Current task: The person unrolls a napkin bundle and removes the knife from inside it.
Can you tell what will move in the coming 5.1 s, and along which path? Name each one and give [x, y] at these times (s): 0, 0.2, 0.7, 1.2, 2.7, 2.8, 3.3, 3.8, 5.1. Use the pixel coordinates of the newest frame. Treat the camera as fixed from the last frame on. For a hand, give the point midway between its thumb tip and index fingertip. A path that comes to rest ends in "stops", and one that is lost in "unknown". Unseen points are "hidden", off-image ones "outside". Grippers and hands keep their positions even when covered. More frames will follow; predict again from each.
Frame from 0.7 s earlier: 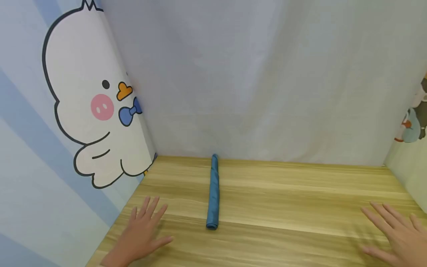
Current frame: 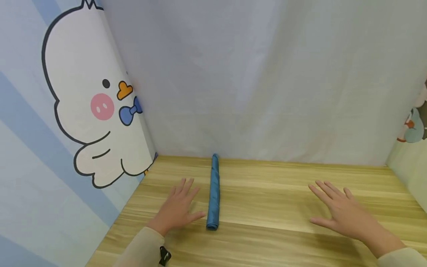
blue cloth napkin: [213, 193] [213, 193] [213, 193] [213, 193] hidden [215, 195] [220, 199] [225, 203] [251, 209]
left hand: [201, 195] [207, 187] [214, 175] [210, 167] unknown
right hand: [300, 198] [280, 193] [236, 189] [213, 189] unknown

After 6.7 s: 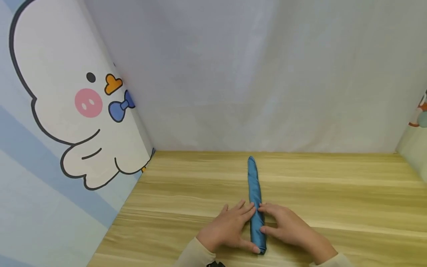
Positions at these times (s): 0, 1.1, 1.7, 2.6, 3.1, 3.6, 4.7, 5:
right hand: [253, 213] [260, 216] [260, 210] [260, 217] stops

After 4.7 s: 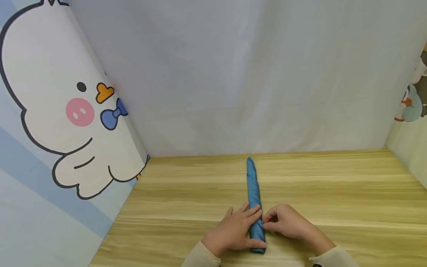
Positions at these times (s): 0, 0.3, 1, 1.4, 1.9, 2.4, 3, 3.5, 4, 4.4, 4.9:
blue cloth napkin: [255, 203] [255, 203] [255, 203] [256, 205] [255, 206] [255, 208] [254, 208] [254, 209] [253, 210] [254, 211] [252, 215]
right hand: [257, 220] [256, 220] [257, 218] [261, 224] [261, 226] [251, 223] [250, 212] [250, 213] [250, 213] [250, 213] [242, 216]

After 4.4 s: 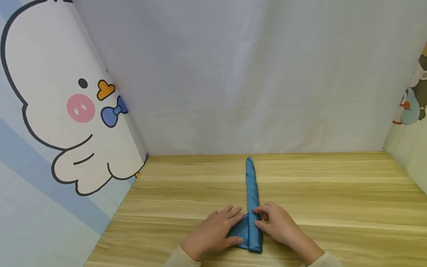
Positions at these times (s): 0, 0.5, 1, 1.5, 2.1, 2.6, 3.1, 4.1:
blue cloth napkin: [252, 211] [251, 214] [250, 219] [250, 220] [253, 219] [249, 222] [251, 223] [254, 221]
right hand: [249, 213] [241, 215] [240, 220] [243, 220] [244, 219] [239, 217] [241, 218] [251, 216]

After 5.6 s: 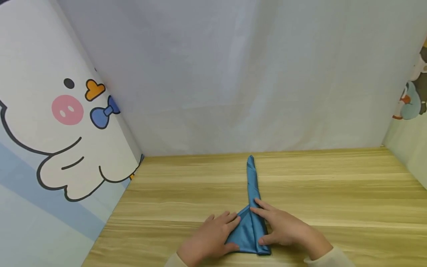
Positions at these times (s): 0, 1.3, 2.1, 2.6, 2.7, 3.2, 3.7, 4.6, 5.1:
blue cloth napkin: [251, 221] [250, 222] [249, 222] [251, 221] [252, 221] [256, 221] [256, 220] [233, 219] [230, 219]
left hand: [237, 227] [237, 231] [237, 231] [237, 231] [237, 231] [237, 231] [235, 230] [215, 229] [213, 233]
right hand: [247, 217] [245, 221] [243, 221] [247, 221] [248, 221] [259, 219] [261, 220] [236, 221] unknown

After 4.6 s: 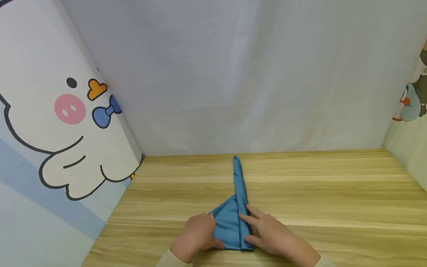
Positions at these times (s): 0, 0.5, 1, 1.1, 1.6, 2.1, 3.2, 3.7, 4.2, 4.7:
blue cloth napkin: [234, 219] [231, 219] [230, 219] [229, 219] [224, 220] [225, 218] [234, 218] [242, 218] stops
left hand: [216, 229] [214, 232] [213, 232] [214, 232] [214, 231] [214, 231] [213, 232] [237, 213] [235, 221] [233, 221]

